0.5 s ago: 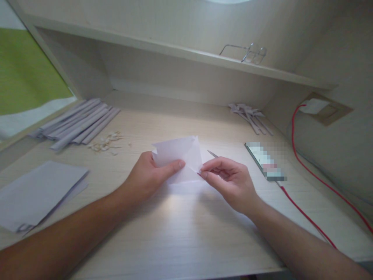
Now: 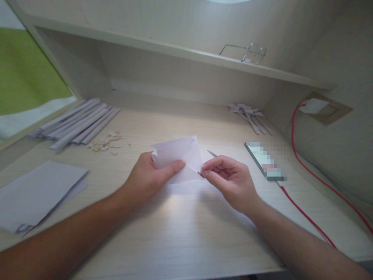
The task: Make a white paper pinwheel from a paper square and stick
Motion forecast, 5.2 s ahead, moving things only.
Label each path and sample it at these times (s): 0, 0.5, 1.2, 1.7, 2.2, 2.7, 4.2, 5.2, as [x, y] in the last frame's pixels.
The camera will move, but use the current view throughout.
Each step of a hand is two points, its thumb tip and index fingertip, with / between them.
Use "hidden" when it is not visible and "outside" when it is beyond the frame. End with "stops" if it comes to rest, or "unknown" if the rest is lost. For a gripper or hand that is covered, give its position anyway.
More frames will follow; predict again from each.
black-handled scissors: [214, 155] [214, 155] [214, 155] [214, 155] [214, 155] [214, 155] [214, 155] [224, 162]
left hand: [187, 163]/[182, 167] [188, 163]/[182, 166] [187, 163]/[182, 167] [187, 164]/[183, 166] [187, 164]/[181, 167] [186, 165]/[181, 168] [186, 164]/[181, 169] [182, 156]/[177, 162]
right hand: [203, 172]/[203, 171] [202, 173]/[202, 170] [202, 174]/[201, 173] [202, 174]/[202, 172] [202, 173]/[203, 171] [201, 175]/[203, 173] [203, 173]/[204, 173] [229, 168]/[230, 169]

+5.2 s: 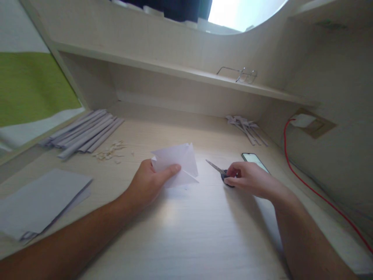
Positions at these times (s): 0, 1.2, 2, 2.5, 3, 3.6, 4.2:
white paper square: [177, 164] [191, 191] [198, 204] [199, 185] [203, 175] [194, 195] [181, 170]
black-handled scissors: [222, 172] [210, 163] [210, 163] [210, 163] [210, 163] [210, 163] [221, 173]
left hand: [183, 166]/[178, 172] [193, 193]/[190, 198] [193, 203]/[188, 209] [189, 175]/[184, 193] [184, 175]/[189, 177] [196, 199]/[192, 203] [187, 172]/[182, 176]
right hand: [226, 178]/[228, 178] [208, 175]/[208, 171] [204, 178]/[204, 176] [215, 164]/[216, 161] [208, 172]/[206, 174] [195, 192]/[195, 195] [230, 180]/[229, 180]

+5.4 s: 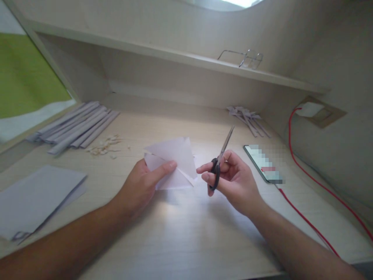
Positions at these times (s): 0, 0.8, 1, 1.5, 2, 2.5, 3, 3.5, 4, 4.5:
white paper square: [173, 163] [178, 167] [177, 168] [158, 150] [152, 144] stops
black-handled scissors: [219, 161] [212, 168] [211, 168] [204, 176] [200, 183] stops
left hand: [179, 162]/[180, 160] [185, 169]/[182, 172] [183, 168]/[179, 172] [166, 151]/[169, 142] [159, 144]/[162, 137] [160, 145]/[162, 140] [160, 146]/[162, 142] [159, 145]/[161, 142] [158, 145]/[161, 141] [158, 143]/[160, 139]
right hand: [203, 176]/[222, 170] [196, 181]/[212, 176] [196, 183]/[212, 176] [194, 194]/[205, 188] [192, 199]/[206, 198] [192, 199]/[211, 198] stops

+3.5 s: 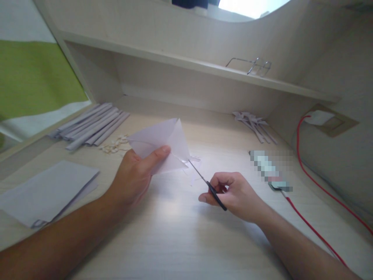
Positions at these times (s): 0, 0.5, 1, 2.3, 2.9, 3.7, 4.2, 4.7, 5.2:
white paper square: [164, 145] [163, 145] [163, 144] [190, 170] [178, 161] [181, 163] [186, 169] [187, 172] [188, 168]
black-handled scissors: [208, 184] [208, 183] [207, 185] [227, 171] [221, 165] [216, 176] stops
left hand: [170, 146]/[171, 143] [169, 145]/[171, 143] [169, 144]/[170, 140] [198, 179]/[200, 178] [186, 163]/[184, 162] [187, 165]/[189, 166] [192, 172]/[191, 175] stops
right hand: [199, 199]/[217, 199] [199, 199]/[219, 198] [198, 200]/[217, 199] [205, 181]/[210, 187] [212, 174]/[223, 180] [211, 180]/[212, 181] [202, 190]/[204, 197] [204, 187]/[207, 197] [207, 184]/[208, 195]

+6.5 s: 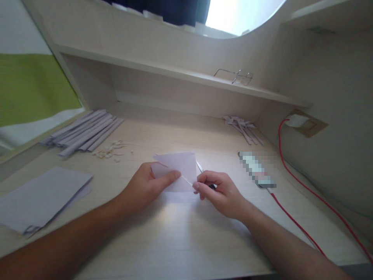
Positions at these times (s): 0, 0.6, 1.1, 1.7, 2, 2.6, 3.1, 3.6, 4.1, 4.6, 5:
white paper square: [177, 171] [177, 173] [175, 170] [175, 170] [176, 171] [177, 171] [175, 171] [176, 171] [177, 172] [167, 159] [167, 159]
left hand: [182, 173]/[180, 180] [182, 172]/[181, 176] [180, 170]/[178, 175] [181, 170]/[177, 178] [181, 171]/[177, 180] [182, 171]/[179, 181] [181, 172]/[178, 181] [181, 173]/[178, 181] [182, 173]/[182, 178] [174, 159]/[170, 163] [174, 160]/[170, 166]
right hand: [195, 185]/[198, 196] [195, 186]/[195, 195] [195, 185]/[195, 193] [195, 185]/[194, 191] [196, 186]/[195, 192] [194, 186]/[195, 194] [194, 185]/[194, 193] [195, 186]/[195, 195] [196, 186]/[196, 195] [208, 177]/[215, 183] [213, 183]/[215, 187]

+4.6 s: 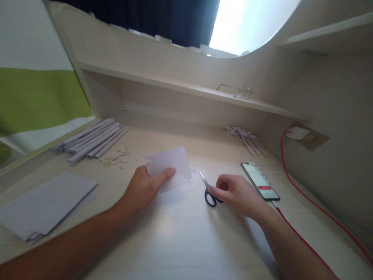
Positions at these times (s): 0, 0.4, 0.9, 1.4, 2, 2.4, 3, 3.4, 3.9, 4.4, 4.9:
white paper square: [171, 169] [172, 169] [171, 167] [162, 157] stops
black-handled scissors: [209, 190] [209, 189] [211, 182] [204, 176] [200, 190] stops
left hand: [179, 169]/[174, 172] [179, 170]/[174, 175] [178, 169]/[173, 173] [168, 159]/[165, 160] stops
right hand: [212, 188]/[218, 195] [216, 195]/[218, 199] [217, 191]/[217, 193] [201, 185]/[205, 187] [193, 203]/[204, 200] stops

